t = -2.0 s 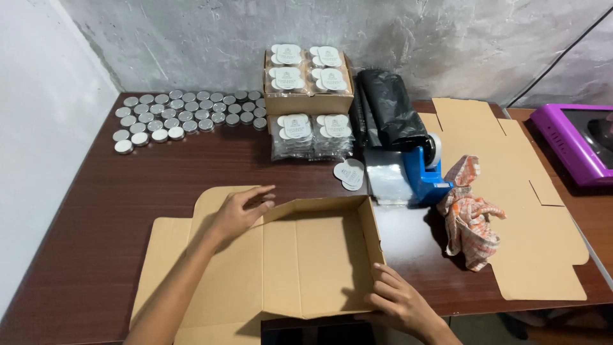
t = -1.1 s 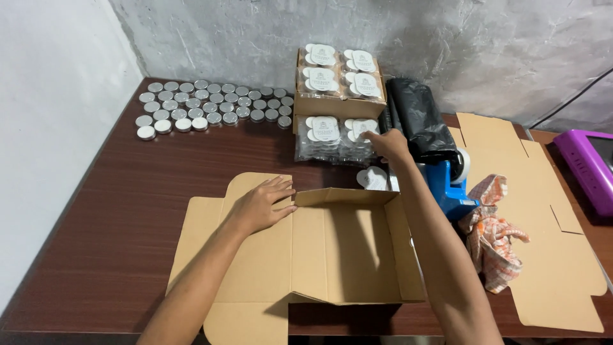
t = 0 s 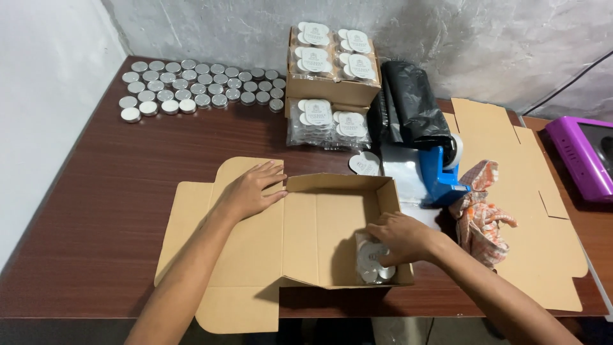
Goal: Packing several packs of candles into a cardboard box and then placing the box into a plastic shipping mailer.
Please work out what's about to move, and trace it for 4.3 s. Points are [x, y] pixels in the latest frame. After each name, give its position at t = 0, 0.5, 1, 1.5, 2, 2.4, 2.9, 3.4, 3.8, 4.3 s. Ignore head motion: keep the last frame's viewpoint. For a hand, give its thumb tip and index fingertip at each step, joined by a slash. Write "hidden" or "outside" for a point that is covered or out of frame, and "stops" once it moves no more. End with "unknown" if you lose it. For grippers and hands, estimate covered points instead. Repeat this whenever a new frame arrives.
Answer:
clear pack of white tealight candles: [351, 128] [351, 128] [351, 128] [351, 128] [350, 125] [371, 181] [365, 210] [363, 210] stops
right hand: [383, 262]/[373, 237] [372, 263]/[353, 255] [364, 130]/[373, 127] [348, 121]/[364, 135] [354, 124]/[370, 124] [382, 181]/[376, 169] [367, 206]/[360, 191] [375, 203]/[353, 188] [349, 222]/[350, 222] [329, 104]/[337, 110]

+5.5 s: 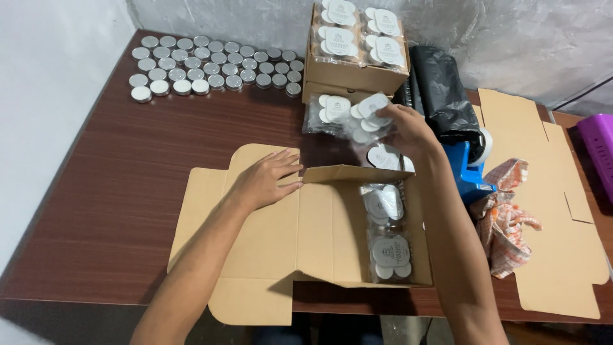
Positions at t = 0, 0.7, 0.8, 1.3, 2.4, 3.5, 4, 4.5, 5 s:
clear pack of white tealight candles: [369, 117] [353, 256] stops
clear pack of white tealight candles: [330, 112] [330, 112] [330, 112] [330, 112] [331, 113] [350, 200] stops
right hand: [371, 113]/[375, 112] [361, 256]/[340, 231] [360, 258]/[336, 232] [340, 272]/[337, 270] [333, 109]/[348, 121] [357, 202]/[343, 178] [355, 200]/[335, 177] [343, 217]/[334, 218] [368, 125]/[381, 131]

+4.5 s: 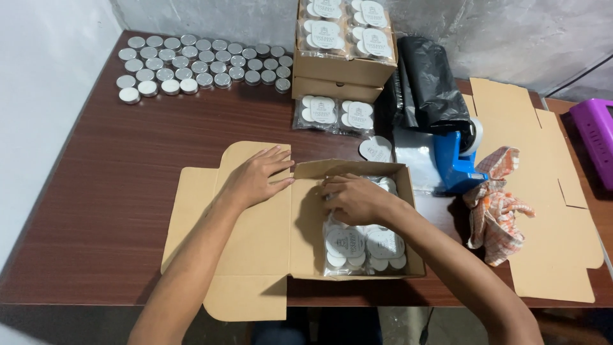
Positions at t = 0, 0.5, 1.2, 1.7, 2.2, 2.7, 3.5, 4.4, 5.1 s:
clear pack of white tealight candles: [356, 116] [357, 115] [357, 113] [390, 237] [391, 244] [390, 245] hidden hidden [391, 246]
clear pack of white tealight candles: [316, 112] [316, 112] [316, 112] [316, 112] [316, 112] [316, 112] [305, 114] [298, 118] [389, 192]
left hand: [292, 182]/[293, 165] [291, 181]/[292, 165] [291, 180]/[292, 164] [293, 180]/[293, 164] [293, 181]/[293, 164] [293, 180]/[293, 164] [289, 183]/[288, 166] [281, 173]/[279, 147] [277, 175]/[284, 146]
right hand: [335, 212]/[326, 213] [359, 119]/[373, 124] [361, 111]/[373, 108] [403, 237]/[370, 209] [399, 246]/[367, 218] [369, 242]/[361, 242] [302, 112]/[324, 109] [295, 117]/[314, 105] [392, 203]/[369, 170]

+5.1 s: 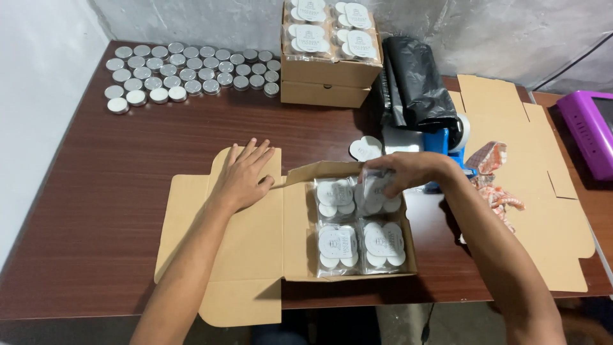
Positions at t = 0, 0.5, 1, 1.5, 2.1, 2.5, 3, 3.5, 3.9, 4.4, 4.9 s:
clear pack of white tealight candles: [384, 245] [384, 245] [384, 245] [384, 245] [384, 245] [379, 245] [342, 254] [338, 257] outside stops
clear pack of white tealight candles: [378, 193] [376, 196] [376, 196] [380, 185] [334, 201] stops
left hand: [268, 180]/[275, 151] [268, 181]/[274, 151] [268, 181]/[275, 151] [269, 182]/[275, 152] [269, 182]/[275, 153] [269, 182]/[275, 153] [270, 181]/[275, 152] [269, 182]/[275, 153] [270, 182]/[275, 154] [266, 180]/[268, 151] outside/[243, 312]
right hand: [382, 203]/[359, 171] [382, 204]/[361, 174] [383, 197]/[366, 174] [387, 178]/[375, 162] [343, 196]/[331, 181] [387, 274]/[373, 230] [348, 274]/[330, 231] [343, 274]/[331, 232] [317, 269]/[300, 220] [338, 184]/[331, 157] [355, 183]/[340, 170]

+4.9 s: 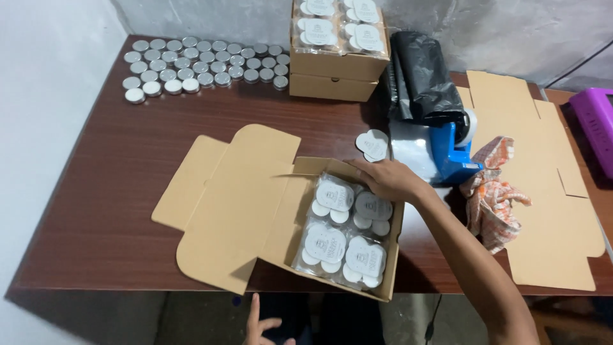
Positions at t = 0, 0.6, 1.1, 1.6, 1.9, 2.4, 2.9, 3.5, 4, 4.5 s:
cardboard box with hinged lid: [311, 218] [301, 241] [305, 249] [304, 246] [307, 236] [313, 217] [335, 186] [343, 188] stops
left hand: [294, 336]/[249, 295] [277, 290]/[246, 253] [265, 271]/[263, 249] [248, 242]/[258, 236] [250, 227]/[259, 225] [260, 207]/[256, 201] [286, 165]/[281, 157] [298, 187]/[291, 173] [296, 188]/[293, 166] [302, 192]/[298, 164]
right hand: [361, 174]/[347, 161] [366, 238]/[342, 199] [354, 237]/[341, 222] [352, 212]/[348, 223] [359, 200]/[355, 213] [359, 194]/[355, 188] [389, 166]/[381, 170] [408, 180]/[393, 163] [392, 181]/[386, 163] [386, 191]/[392, 173]

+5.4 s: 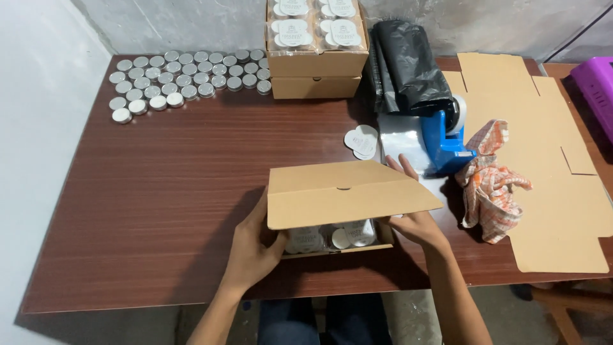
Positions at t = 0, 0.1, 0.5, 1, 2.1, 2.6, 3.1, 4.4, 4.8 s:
cardboard box with hinged lid: [333, 206] [332, 207] [330, 215] [332, 207] [330, 196] [318, 159] [309, 131] [312, 138] [312, 138]
black plastic shipping mailer: [411, 67] [411, 67] [411, 67] [411, 67] [411, 67] [411, 67] [411, 67] [400, 176] [345, 242]
left hand: [286, 229]/[269, 182] [291, 237]/[274, 189] [285, 279]/[270, 219] [289, 240]/[281, 223] [285, 236]/[286, 222] [283, 222]/[273, 190] [269, 168]/[272, 142] [321, 238]/[301, 203] [256, 216]/[258, 216]
right hand: [378, 214]/[394, 164] [377, 220]/[387, 168] [404, 273]/[384, 198] [374, 231]/[371, 204] [356, 246]/[368, 228] [349, 202]/[350, 188] [346, 164]/[346, 142] [465, 135]/[461, 122] [414, 163]/[400, 155]

